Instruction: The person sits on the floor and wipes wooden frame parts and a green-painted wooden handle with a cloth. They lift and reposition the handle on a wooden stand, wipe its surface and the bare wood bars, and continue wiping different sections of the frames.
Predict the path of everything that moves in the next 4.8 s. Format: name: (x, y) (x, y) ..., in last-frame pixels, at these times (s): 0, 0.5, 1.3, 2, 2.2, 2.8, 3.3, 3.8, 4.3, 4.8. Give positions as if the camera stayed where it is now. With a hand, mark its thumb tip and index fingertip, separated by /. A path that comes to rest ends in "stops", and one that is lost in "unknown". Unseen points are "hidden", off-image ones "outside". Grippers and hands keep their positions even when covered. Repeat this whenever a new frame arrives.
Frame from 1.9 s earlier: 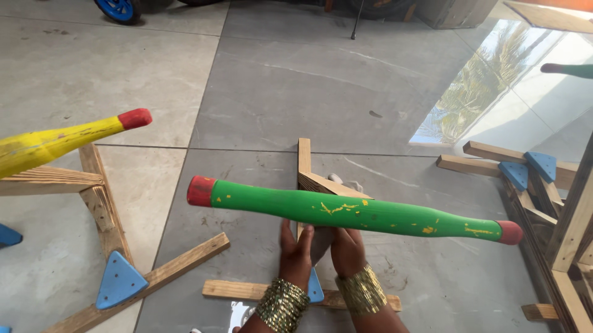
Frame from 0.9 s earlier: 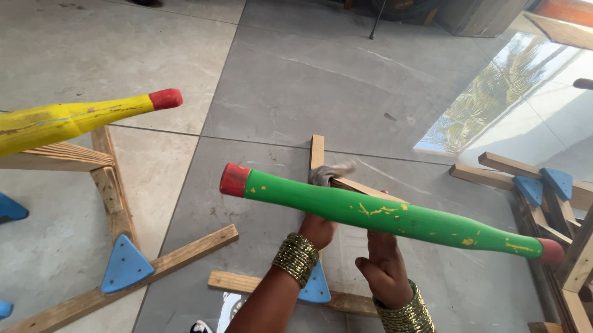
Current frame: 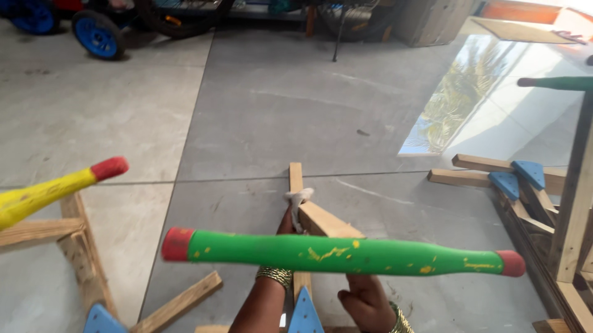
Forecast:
wooden frame with green handle: (324, 227) (318, 231) (312, 214) (319, 208) (319, 203) (319, 206) (322, 200) (313, 197) (306, 201) (292, 212)
grey wiping cloth: (297, 202) (285, 234) (307, 289) (316, 313) (364, 324) (324, 319) (323, 326) (343, 318) (361, 311) (314, 193)
left hand: (303, 221)/(302, 203) (300, 257)/(302, 233) (298, 327)/(281, 300) outside/(285, 308) outside/(289, 304) outside/(291, 329) (299, 323)/(296, 318) (290, 301)/(280, 288) (305, 309)/(271, 287) (345, 321)/(284, 323)
right hand: (342, 299)/(339, 253) (330, 297)/(325, 267) (289, 330)/(281, 293) (315, 329)/(311, 301) (360, 325)/(360, 305) outside outside outside/(261, 315) (373, 323)/(366, 310) (321, 204)/(327, 181)

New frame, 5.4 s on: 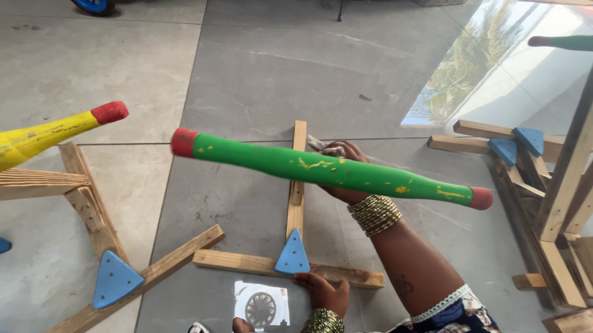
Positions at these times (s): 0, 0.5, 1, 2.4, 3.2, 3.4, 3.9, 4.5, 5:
wooden frame with green handle: (310, 168) (393, 130) (360, 142) (314, 168) (312, 160) (337, 168) (332, 166) (317, 149) (338, 169)
grey wiping cloth: (324, 148) (410, 148) (375, 162) (355, 243) (358, 215) (299, 141) (356, 206) (323, 143) (369, 195)
left hand: (345, 275)/(294, 271) (359, 275)/(313, 253) (301, 275)/(281, 245) (275, 259)/(246, 240) (248, 205)/(258, 188) (194, 242)/(236, 176) (266, 241)/(253, 177) (268, 244)/(254, 177) (264, 241)/(245, 175)
right hand: (312, 174)/(320, 157) (376, 145)/(400, 121) (360, 165)/(381, 147) (353, 251)/(373, 241) (358, 226)/(369, 211) (307, 179)/(317, 148) (362, 206)/(365, 193) (329, 145)/(322, 139) (371, 194)/(372, 189)

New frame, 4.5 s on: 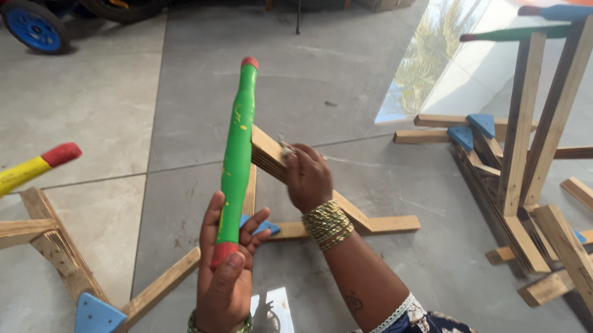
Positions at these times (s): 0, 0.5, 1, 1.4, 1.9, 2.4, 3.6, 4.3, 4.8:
wooden frame with green handle: (276, 159) (299, 175) (277, 160) (300, 176) (287, 173) (297, 177) (294, 175) (294, 179) (273, 171)
grey wiping cloth: (287, 152) (344, 195) (287, 172) (357, 222) (262, 158) (352, 212) (267, 150) (365, 223) (290, 182)
left hand: (237, 256)/(220, 194) (232, 254)/(211, 194) (240, 260)/(215, 200) (239, 256)/(213, 197) (240, 256)/(217, 199) (241, 252)/(218, 197) (249, 254)/(222, 198) (261, 228)/(226, 189) (297, 232)/(289, 199)
right hand: (292, 153)/(286, 148) (345, 194)/(346, 189) (285, 175)/(291, 153) (351, 229)/(358, 208) (259, 172)/(267, 134) (349, 216)/(351, 201) (269, 160)/(267, 134) (364, 217)/(363, 220) (295, 189)/(290, 167)

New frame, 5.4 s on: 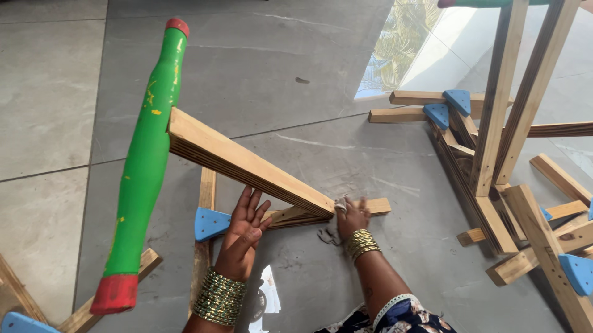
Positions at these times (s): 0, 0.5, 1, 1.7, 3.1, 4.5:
wooden frame with green handle: (248, 168) (250, 166) (250, 176) (248, 177) (244, 183) (250, 176)
grey wiping cloth: (337, 211) (340, 206) (346, 239) (346, 250) (354, 267) (332, 238)
left hand: (259, 229)/(249, 186) (267, 232)/(257, 188) (269, 235)/(265, 196) (282, 240)/(254, 190) (294, 245)/(251, 203) (265, 219)/(242, 183)
right hand: (335, 200)/(337, 194) (340, 202)/(341, 199) (348, 236)/(347, 227) (351, 251)/(345, 243) (361, 257)/(358, 247) (332, 241)/(331, 223)

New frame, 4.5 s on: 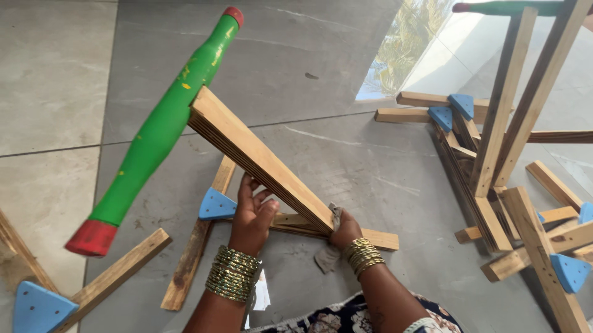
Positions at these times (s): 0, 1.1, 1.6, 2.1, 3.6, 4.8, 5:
wooden frame with green handle: (261, 163) (254, 153) (263, 162) (244, 141) (248, 166) (257, 164) (257, 164)
grey wiping cloth: (332, 231) (280, 211) (331, 208) (245, 141) (329, 223) (332, 245) (335, 253)
left hand: (274, 206)/(252, 170) (239, 188)/(257, 166) (251, 189)/(262, 172) (234, 188)/(255, 174) (300, 222)/(291, 198) (303, 223)/(288, 193) (304, 224)/(288, 193)
right hand: (332, 234)/(332, 217) (274, 153)/(271, 151) (342, 197)/(332, 195) (231, 158)/(251, 124) (341, 205)/(330, 207) (333, 225)/(333, 214) (339, 265)/(335, 250)

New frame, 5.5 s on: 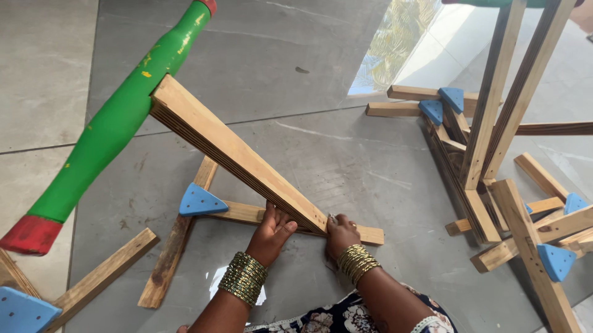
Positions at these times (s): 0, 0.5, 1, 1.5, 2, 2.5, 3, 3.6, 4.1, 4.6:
wooden frame with green handle: (241, 161) (233, 162) (227, 163) (237, 157) (237, 144) (250, 146) (259, 153) (269, 159) (273, 158) (277, 161)
grey wiping cloth: (331, 222) (344, 216) (328, 253) (332, 219) (285, 182) (315, 214) (263, 219) (245, 212) (234, 225) (245, 236)
left hand: (293, 223)/(274, 194) (293, 228)/(269, 197) (294, 234)/(266, 203) (294, 228)/(269, 194) (261, 207)/(247, 175) (261, 205)/(248, 174) (225, 239)/(204, 222) (219, 245)/(186, 234) (221, 244)/(189, 233) (223, 243)/(192, 230)
right hand: (334, 234)/(330, 221) (352, 222)/(346, 209) (329, 232)/(325, 217) (337, 229)/(331, 216) (299, 205)/(293, 184) (318, 223)/(321, 200) (272, 226)/(269, 208) (240, 227)/(235, 213) (245, 228)/(233, 219) (232, 199)/(216, 186)

